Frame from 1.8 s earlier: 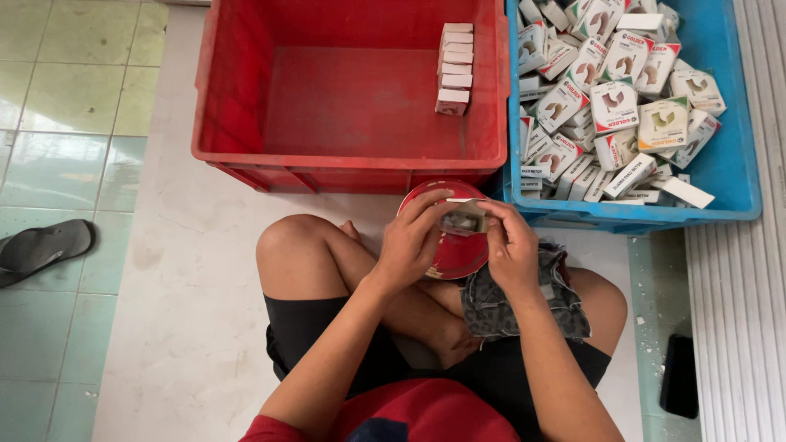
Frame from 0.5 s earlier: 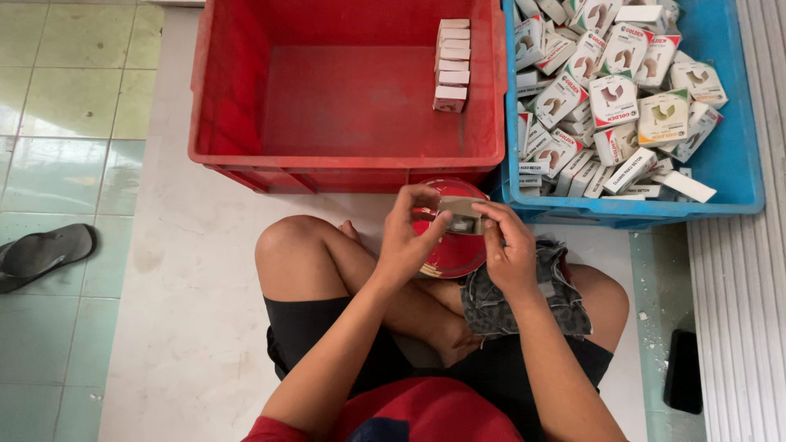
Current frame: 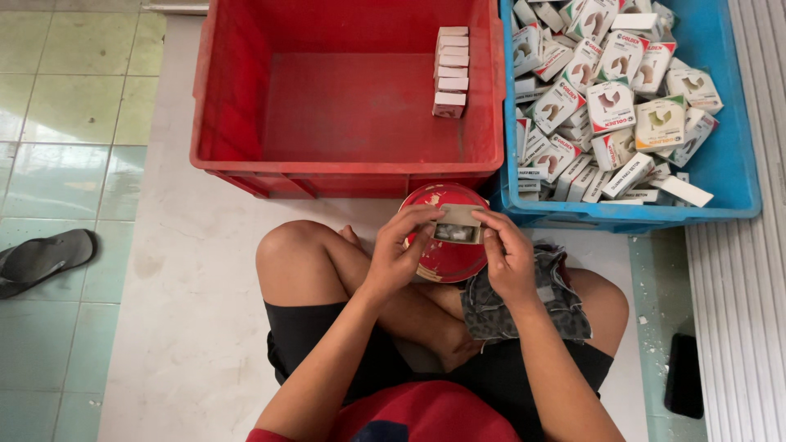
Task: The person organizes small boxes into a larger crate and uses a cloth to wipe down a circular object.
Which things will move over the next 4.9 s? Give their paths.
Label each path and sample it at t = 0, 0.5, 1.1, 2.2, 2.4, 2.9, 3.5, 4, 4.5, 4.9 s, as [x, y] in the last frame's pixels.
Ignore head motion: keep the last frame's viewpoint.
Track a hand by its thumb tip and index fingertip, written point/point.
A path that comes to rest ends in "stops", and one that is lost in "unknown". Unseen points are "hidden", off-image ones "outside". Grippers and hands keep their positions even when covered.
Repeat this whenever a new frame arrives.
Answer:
small white cardboard box: [457, 227] [456, 224] [458, 220] [458, 223] [459, 222] [460, 220] [459, 220] [459, 220] [470, 162] [455, 102]
left hand: [432, 225]/[443, 215] [419, 215]/[440, 205] [443, 227]/[442, 203] [451, 222]/[456, 212] [451, 219]/[456, 211] [447, 232]/[450, 216] [445, 229]/[451, 217] [445, 228]/[452, 213] [455, 172]/[462, 155] [449, 111]/[458, 90]
right hand: [491, 227]/[473, 212] [498, 234]/[479, 207] [473, 230]/[474, 203] [473, 217]/[468, 210] [472, 219]/[469, 212] [460, 235]/[465, 218] [465, 232]/[466, 217] [464, 233]/[465, 220] [476, 180]/[475, 166] [469, 123]/[463, 105]

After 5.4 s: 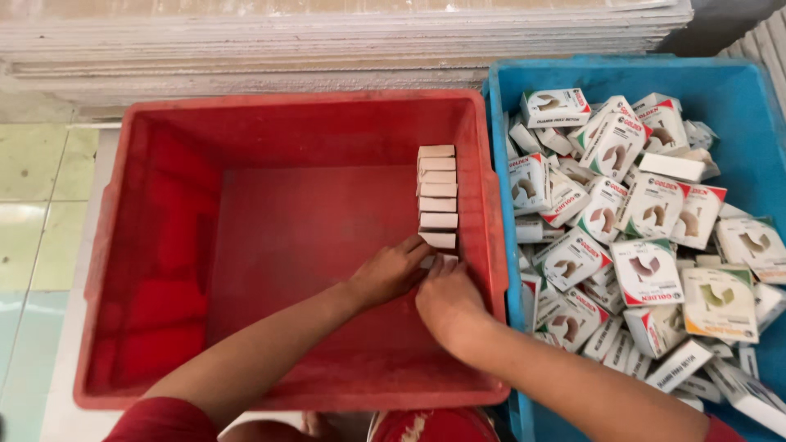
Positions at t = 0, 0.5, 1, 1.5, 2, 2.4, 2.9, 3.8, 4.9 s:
left hand: [423, 276]/[432, 255] [421, 265]/[430, 243] [423, 253]/[429, 243] [427, 249]/[426, 244] [422, 265]/[426, 240] [419, 295]/[412, 272] [482, 393]/[512, 358] [635, 297]/[653, 250] [651, 284]/[624, 274]
right hand: [433, 296]/[437, 276] [422, 298]/[425, 282] [429, 301]/[430, 285] [440, 307]/[440, 285] [427, 312]/[423, 277] [447, 364]/[435, 341] [489, 423]/[473, 398] [628, 315]/[645, 292] [633, 319]/[684, 260]

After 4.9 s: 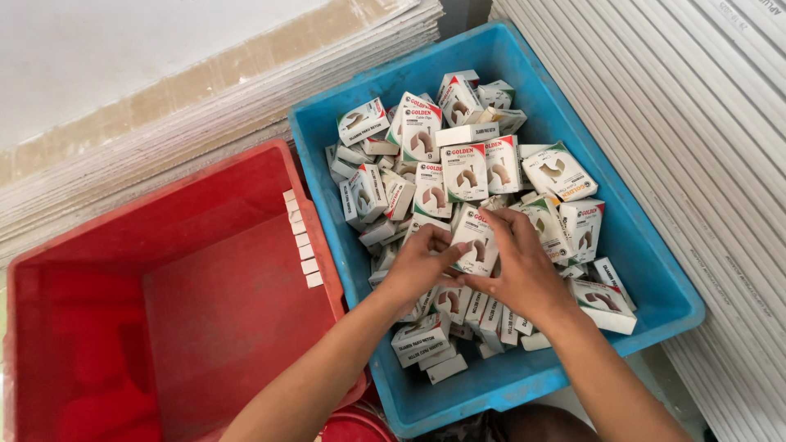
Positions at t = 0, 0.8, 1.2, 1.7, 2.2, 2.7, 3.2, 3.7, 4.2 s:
small white cardboard box: [476, 242] [419, 350] outside outside outside outside outside outside outside
grey patterned cloth: [461, 433] [461, 433] [461, 433] [461, 433] outside [510, 437] outside [428, 433] outside
left hand: [464, 242]/[455, 241] [406, 403]/[400, 314] outside outside outside outside outside outside outside
right hand: [461, 278]/[483, 212] [418, 388]/[413, 330] outside outside outside outside outside outside outside

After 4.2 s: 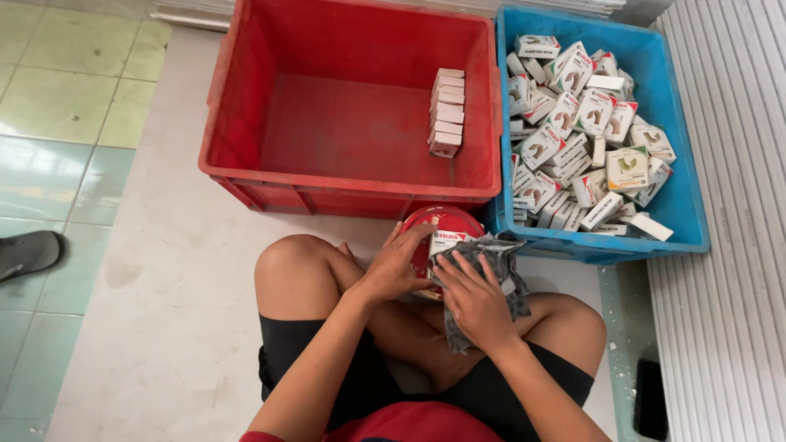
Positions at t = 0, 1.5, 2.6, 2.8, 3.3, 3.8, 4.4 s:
grey patterned cloth: [486, 285] [480, 272] [480, 266] [481, 263] [484, 285] [490, 269] [482, 286]
left hand: [432, 288]/[436, 230] [441, 289]/[441, 229] [446, 286]/[445, 221] [448, 285]/[445, 219] [444, 287]/[444, 222] [450, 289]/[454, 227] [440, 289]/[441, 233]
right hand: [443, 287]/[431, 269] [455, 262]/[457, 231] [458, 246]/[450, 228] [461, 233]/[450, 220] [463, 288]/[452, 266] [475, 234]/[468, 221] [467, 294]/[460, 271]

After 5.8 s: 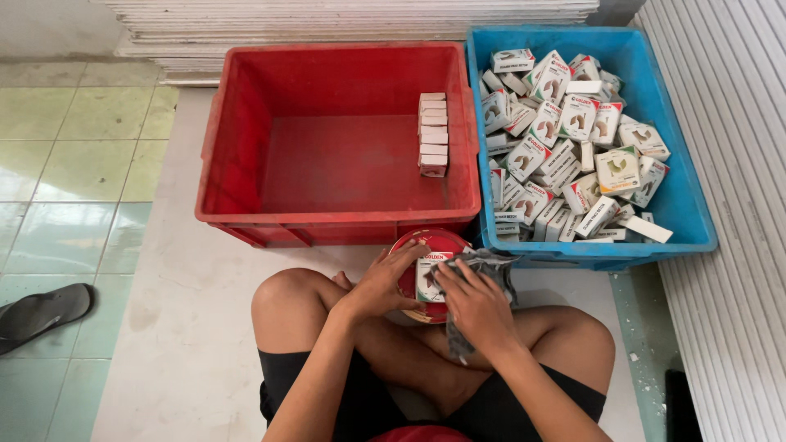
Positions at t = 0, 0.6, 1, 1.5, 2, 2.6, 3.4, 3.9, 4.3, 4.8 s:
small white cardboard box: [432, 277] [434, 278] [433, 269] [431, 274] [429, 268] [425, 271] [437, 258] [427, 264] [425, 266] [431, 263]
grey patterned cloth: [478, 289] [470, 293] [472, 296] [476, 282] [472, 300] [465, 278] [472, 295] [461, 290] [461, 291] [465, 282]
left hand: [422, 311]/[430, 250] [423, 312]/[429, 250] [417, 307]/[428, 251] [428, 310]/[422, 250] [430, 309]/[427, 242] [431, 305]/[421, 236] [435, 272]/[432, 243] [421, 287]/[418, 261] [414, 285]/[418, 264] [424, 279]/[427, 256]
right hand: [448, 292]/[433, 274] [456, 279]/[443, 262] [426, 301]/[417, 285] [451, 270]/[442, 252] [446, 314]/[434, 296] [440, 262]/[429, 243] [474, 282]/[466, 259] [426, 297]/[415, 278] [427, 298]/[413, 277] [445, 291]/[429, 264]

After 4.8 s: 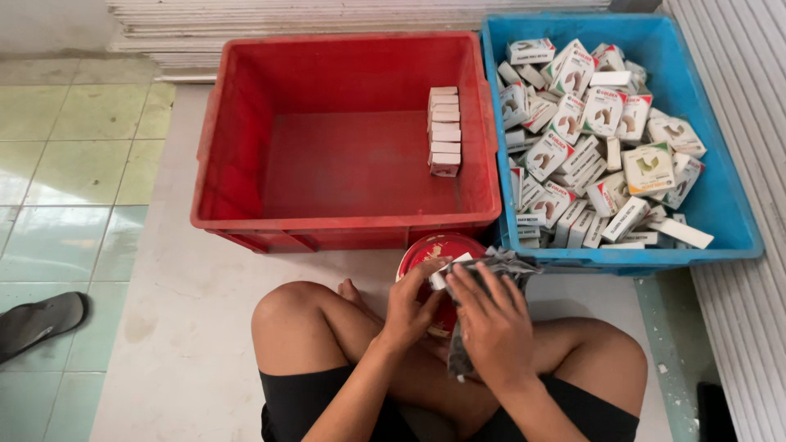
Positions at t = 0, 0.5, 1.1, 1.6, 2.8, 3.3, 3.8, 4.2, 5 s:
grey patterned cloth: [489, 295] [482, 295] [496, 297] [498, 307] [502, 306] [489, 295] [498, 303] [493, 291] [526, 313]
left hand: [440, 289]/[444, 265] [441, 286]/[443, 266] [444, 289]/[441, 264] [414, 299]/[445, 286] [441, 284]/[440, 258] [435, 292]/[444, 271] [435, 292]/[440, 270] [436, 288]/[441, 271] [429, 291]/[442, 291]
right hand: [465, 304]/[449, 274] [472, 306]/[463, 278] [495, 285]/[486, 254] [499, 298]/[491, 271] [507, 293]/[510, 263] [472, 309]/[453, 282] [504, 294]/[502, 263] [467, 302]/[453, 276] [559, 318]/[556, 298]

